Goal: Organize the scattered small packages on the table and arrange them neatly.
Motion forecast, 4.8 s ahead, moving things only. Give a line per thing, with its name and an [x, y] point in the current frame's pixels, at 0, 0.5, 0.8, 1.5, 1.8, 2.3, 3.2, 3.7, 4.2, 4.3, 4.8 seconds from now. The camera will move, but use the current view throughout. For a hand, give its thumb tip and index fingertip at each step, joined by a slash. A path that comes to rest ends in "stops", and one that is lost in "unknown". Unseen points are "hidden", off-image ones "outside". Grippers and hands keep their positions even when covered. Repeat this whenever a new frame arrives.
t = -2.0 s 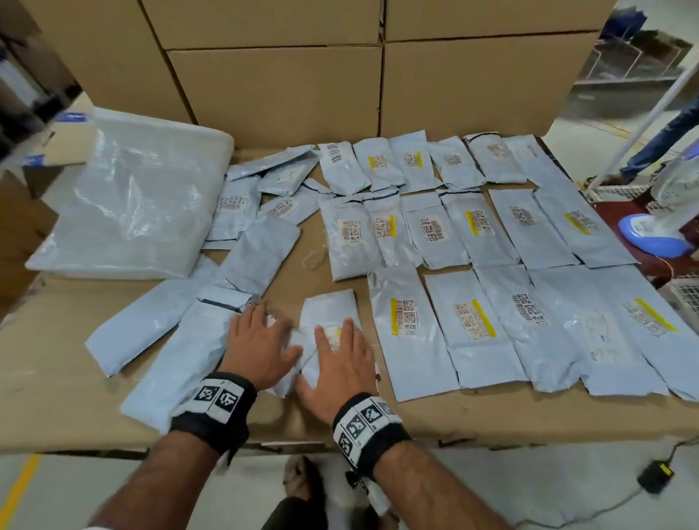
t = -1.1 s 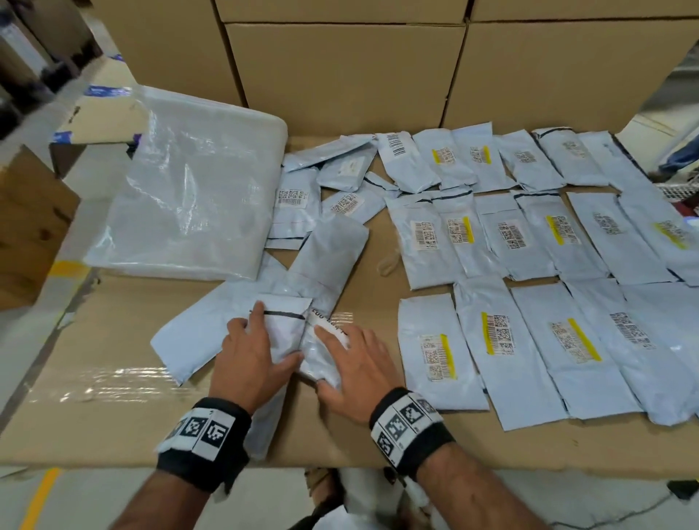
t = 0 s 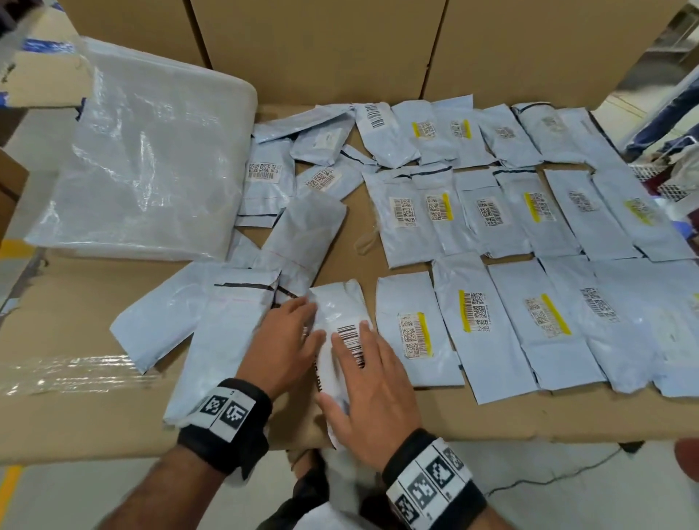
grey mailer with QR label: [303, 238] [305, 235] [316, 238] [351, 245] [342, 258] [343, 262] [343, 262] [343, 262] [341, 261] [342, 259] [350, 229]
small grey mailer with white label: [322, 141] [322, 141] [322, 141] [322, 141] [322, 141] [323, 137] [341, 125] stops
grey QR mailer with black seal line: [328, 179] [328, 179] [328, 179] [328, 179] [328, 179] [328, 179] [328, 179] [321, 179] [313, 172] [309, 168] [294, 173]
long grey mailer with black seal and yellow label: [222, 341] [222, 341] [222, 341] [266, 320] [240, 299] stops
left hand: [321, 328]/[313, 295] [303, 277]/[278, 253] [303, 267]/[279, 236] [305, 293]/[299, 270] [293, 281]/[296, 265] [307, 179]/[299, 172] [318, 196]/[307, 175] [313, 192]/[304, 192] [369, 240]/[325, 227] [367, 240]/[325, 224] [355, 218]/[327, 221]
right hand: [319, 394]/[336, 340] [348, 284]/[353, 251] [355, 256]/[357, 237] [367, 238]/[359, 227] [360, 223]/[370, 188] [337, 157]/[344, 140] [335, 151]/[343, 133] [356, 191]/[322, 168] [333, 177]/[324, 171] [327, 168]/[322, 167] [323, 150]/[326, 148]

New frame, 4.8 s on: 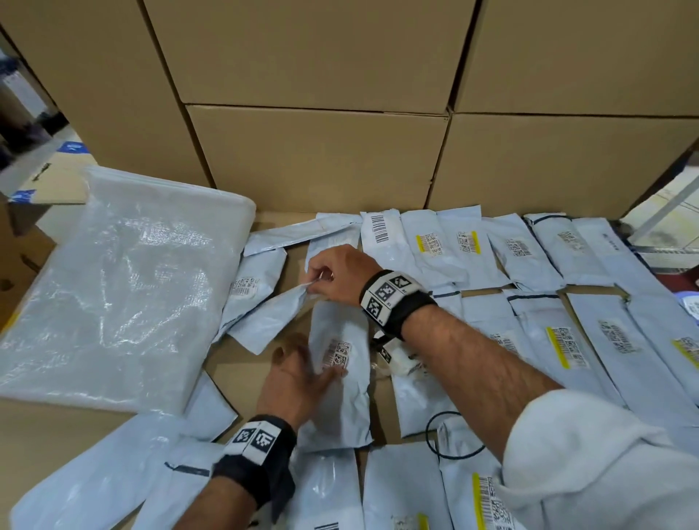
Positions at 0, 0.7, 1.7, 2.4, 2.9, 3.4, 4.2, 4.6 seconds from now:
grey mailer with QR label: [339, 369] [321, 385] [321, 385] [327, 381] [326, 374] stops
small grey mailer with white label: [334, 240] [334, 240] [334, 240] [334, 240] [337, 247] [340, 249] stops
grey QR mailer with black seal line: [273, 317] [301, 334] [242, 343] [242, 408] [244, 397] [237, 384] [235, 394] [242, 412]
grey mailer with small barcode: [298, 233] [298, 233] [298, 233] [298, 233] [298, 233] [292, 230] [296, 247] [300, 248]
puffy grey mailer with QR label: [421, 388] [421, 352] [400, 361] stops
left hand: [342, 367]/[310, 366] [263, 340]/[277, 337] [203, 327]/[205, 323] [266, 396]/[258, 349] [274, 412]/[269, 368] [282, 407]/[270, 382] [270, 434]/[269, 397] [250, 448]/[249, 411]
right hand: [309, 287]/[311, 286] [386, 361]/[412, 326] [255, 405]/[279, 329] [303, 360]/[306, 330] [326, 278]/[327, 259] [312, 227]/[312, 225] [284, 277]/[299, 250] [250, 303]/[268, 280]

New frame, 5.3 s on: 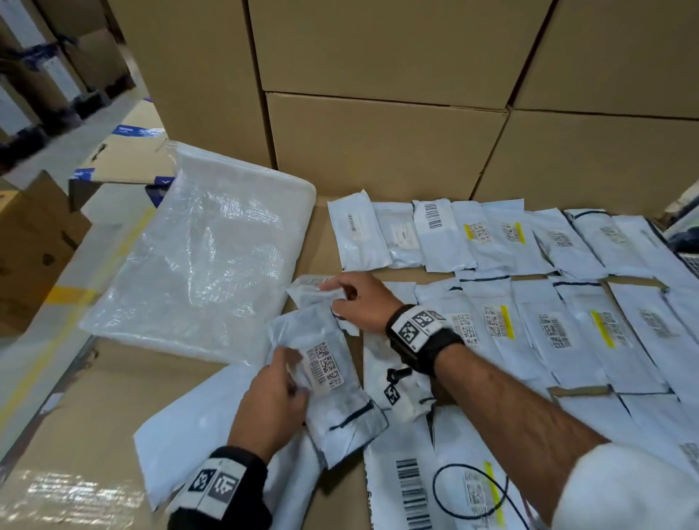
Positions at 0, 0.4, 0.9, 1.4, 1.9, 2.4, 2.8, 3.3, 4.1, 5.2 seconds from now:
white mailer with large barcode: [404, 483] [404, 483] [397, 494] [406, 515] [419, 501] [423, 469] [435, 454] [436, 448] [430, 496] [416, 487]
grey QR mailer with black seal line: [325, 377] [299, 417] [302, 417] [294, 409] [290, 414] [290, 414] [290, 414] [290, 414] [290, 414] [318, 429]
grey QR mailer with black edge stripe: [319, 295] [333, 317] stops
left hand: [307, 393]/[302, 361] [265, 406]/[283, 399] [333, 526]/[291, 411] [351, 521]/[314, 439] outside/[399, 466] [489, 527]/[454, 459] [555, 528]/[513, 447] [515, 470]/[465, 392] [436, 428]/[412, 371] outside/[286, 430]
right hand: [334, 303]/[321, 289] [349, 373]/[328, 334] outside/[370, 456] [436, 499]/[458, 443] [560, 508]/[596, 459] [606, 503]/[633, 464] [606, 483]/[634, 441] [617, 394]/[630, 352] [458, 407]/[443, 364] [320, 444]/[332, 400]

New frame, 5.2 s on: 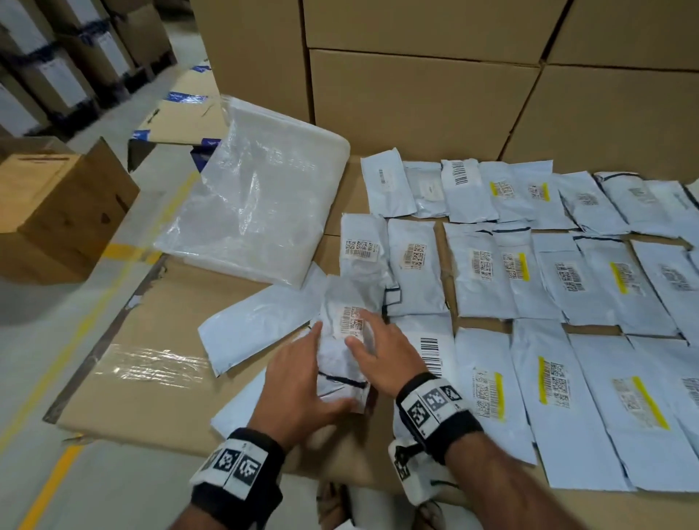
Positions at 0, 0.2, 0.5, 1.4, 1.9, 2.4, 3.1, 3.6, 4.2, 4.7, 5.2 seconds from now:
white mailer with large barcode: [429, 355] [429, 355] [429, 355] [426, 380] [448, 385] stops
grey mailer with QR label: [415, 266] [415, 266] [415, 266] [415, 266] [415, 260] [430, 261] [431, 262] [431, 262] [441, 249] [429, 261] [429, 261]
grey QR mailer with black seal line: [347, 333] [347, 346] [382, 379] [365, 371] [375, 374] [381, 364] stops
grey QR mailer with black edge stripe: [365, 255] [365, 255] [365, 255] [365, 255] [365, 255] [366, 252] [381, 251] [378, 250] stops
long grey mailer with black seal and yellow label: [262, 393] [291, 376] [297, 362] [300, 364] [312, 360] stops
puffy grey mailer with QR label: [479, 269] [479, 269] [479, 269] [479, 269] [479, 269] [479, 269] [488, 264] [489, 261] [511, 267] [496, 266] [488, 269]
left hand: [358, 400]/[322, 328] [309, 427]/[289, 349] [286, 395]/[280, 358] [294, 370]/[290, 330] [391, 376]/[375, 333] [390, 300]/[369, 269] [410, 283]/[386, 256] [424, 294]/[407, 258] [506, 288]/[474, 263] [526, 318]/[511, 284] [633, 459]/[577, 377]
right hand: [349, 340]/[360, 313] [375, 358]/[364, 332] [412, 389]/[395, 356] [397, 407]/[430, 360] [410, 313]/[409, 285] [435, 304]/[443, 275] [464, 290]/[483, 266] [474, 297]/[488, 269] [563, 309]/[573, 288] [618, 329]/[620, 308] outside

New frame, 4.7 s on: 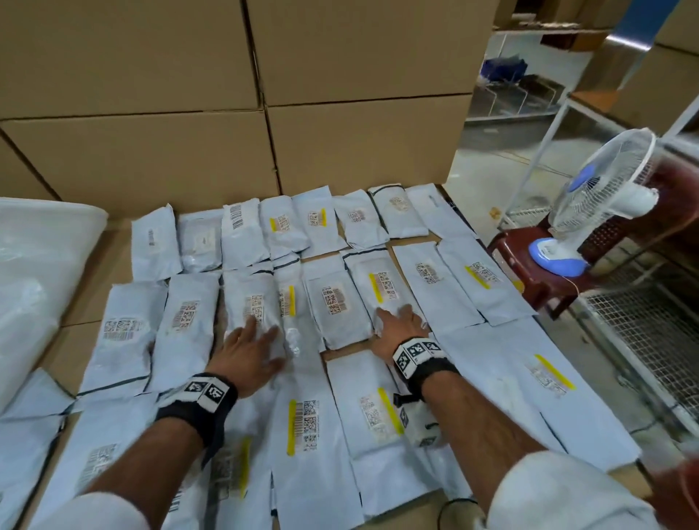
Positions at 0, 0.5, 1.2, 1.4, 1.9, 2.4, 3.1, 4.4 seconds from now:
long grey mailer with black seal and yellow label: [22, 464] [22, 464] [22, 464] [22, 464] outside outside outside outside
long plain grey mailer: [31, 399] [31, 399] [31, 399] [31, 399] [31, 399] outside outside outside
left hand: [283, 360]/[273, 325] [346, 494]/[317, 412] [188, 505]/[149, 471] [149, 529]/[118, 499] outside outside outside outside
right hand: [374, 340]/[380, 316] [440, 474]/[435, 392] outside/[259, 470] outside/[171, 494] outside/[29, 498] outside outside [81, 463]/[125, 391]

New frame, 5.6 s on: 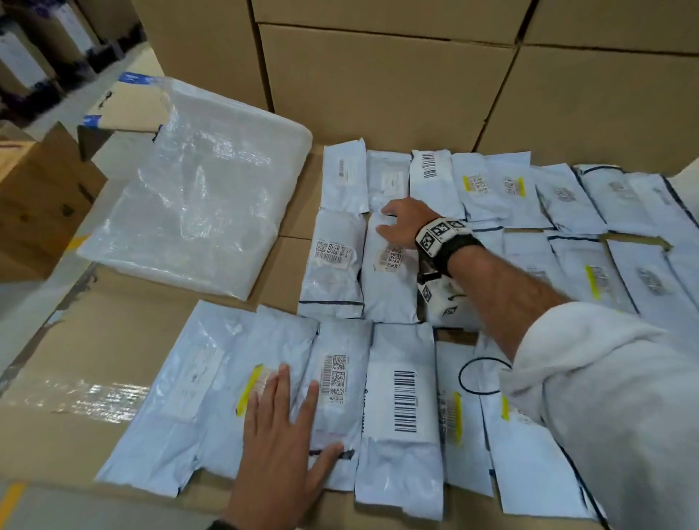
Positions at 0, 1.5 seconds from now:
grey mailer with QR label: [390, 266] [424, 284]
left hand: [340, 443]/[314, 396] [439, 463]/[391, 401]
right hand: [378, 228]/[385, 214] [600, 490]/[633, 432]

